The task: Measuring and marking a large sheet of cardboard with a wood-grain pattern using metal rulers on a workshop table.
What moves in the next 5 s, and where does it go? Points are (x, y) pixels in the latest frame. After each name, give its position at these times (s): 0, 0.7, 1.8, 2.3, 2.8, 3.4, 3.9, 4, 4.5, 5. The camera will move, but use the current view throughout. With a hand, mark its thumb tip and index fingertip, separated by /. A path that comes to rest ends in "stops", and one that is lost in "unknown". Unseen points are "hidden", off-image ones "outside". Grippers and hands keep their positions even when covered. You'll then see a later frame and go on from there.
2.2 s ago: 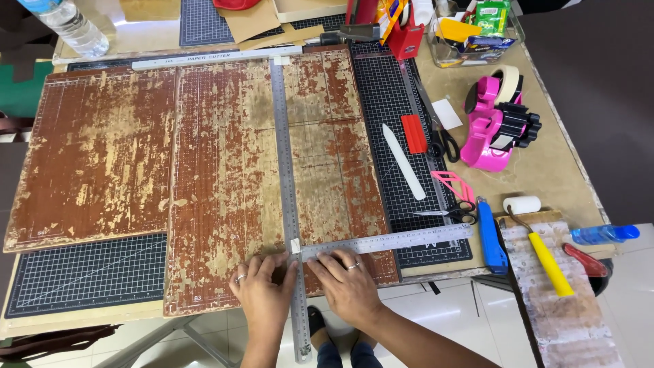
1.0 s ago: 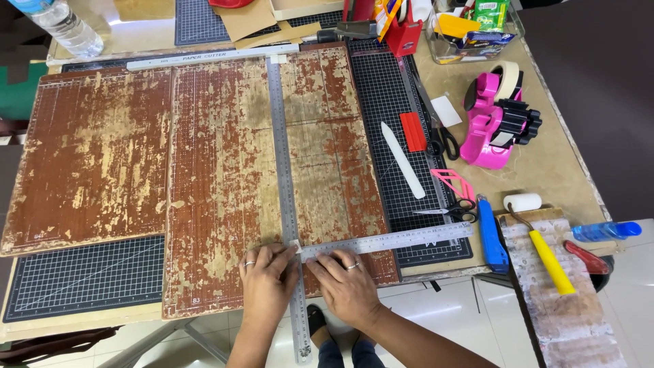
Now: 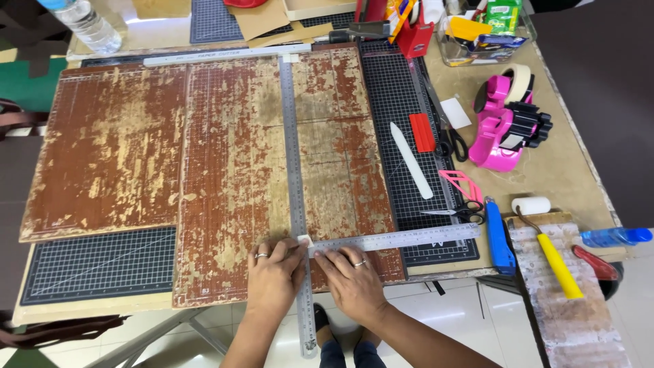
short steel ruler: (395, 239) (401, 257) (407, 257) (407, 257) (407, 259) (405, 260) (416, 235) (419, 207) (377, 144) (372, 145)
left hand: (304, 261)/(306, 244) (300, 261)/(308, 241) (300, 238)/(299, 233) (302, 240)/(297, 231) (312, 231)/(297, 238) (327, 232)/(298, 237) (322, 227)/(299, 237) (318, 223)/(298, 234) (301, 167)/(293, 158) (304, 165)/(301, 156)
right hand: (329, 276)/(317, 252) (338, 296)/(323, 277) (334, 294)/(322, 275) (334, 295)/(322, 275) (336, 297)/(324, 278) (374, 269)/(370, 248) (414, 229)/(422, 201) (414, 202)/(425, 179) (377, 143)/(389, 119) (391, 137)/(398, 115)

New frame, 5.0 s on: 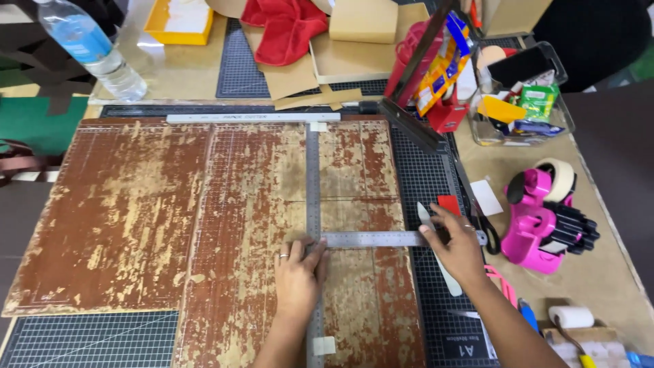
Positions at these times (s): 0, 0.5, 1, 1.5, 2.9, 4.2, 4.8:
small piece of masking tape: hidden hidden hidden hidden (552, 250) (303, 230) (306, 229)
right hand: (423, 229)/(431, 205) (441, 245)/(439, 224) (440, 246)/(438, 226) (439, 246)/(438, 226) (555, 251)/(562, 252) (303, 228)/(288, 211) (311, 219)/(317, 204)

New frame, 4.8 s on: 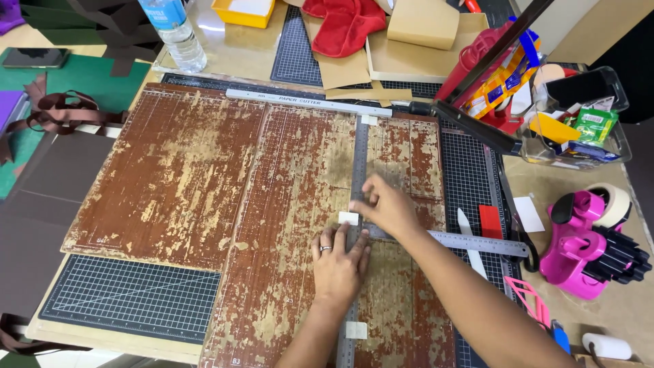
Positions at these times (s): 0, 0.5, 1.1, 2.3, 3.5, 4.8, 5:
short steel ruler: (446, 240) (446, 240) (446, 240) (446, 240) (440, 135) (430, 128) (429, 127)
left hand: (370, 250)/(367, 233) (361, 250)/(356, 228) (341, 221)/(342, 215) (341, 210)/(333, 206) (369, 153)/(368, 146) (376, 140)/(371, 132) (376, 141)/(371, 132)
right hand: (356, 209)/(364, 195) (381, 229)/(353, 217) (376, 226)/(355, 224) (377, 224)/(357, 220) (466, 125)/(471, 121) (466, 136)/(462, 123) (467, 138)/(462, 125)

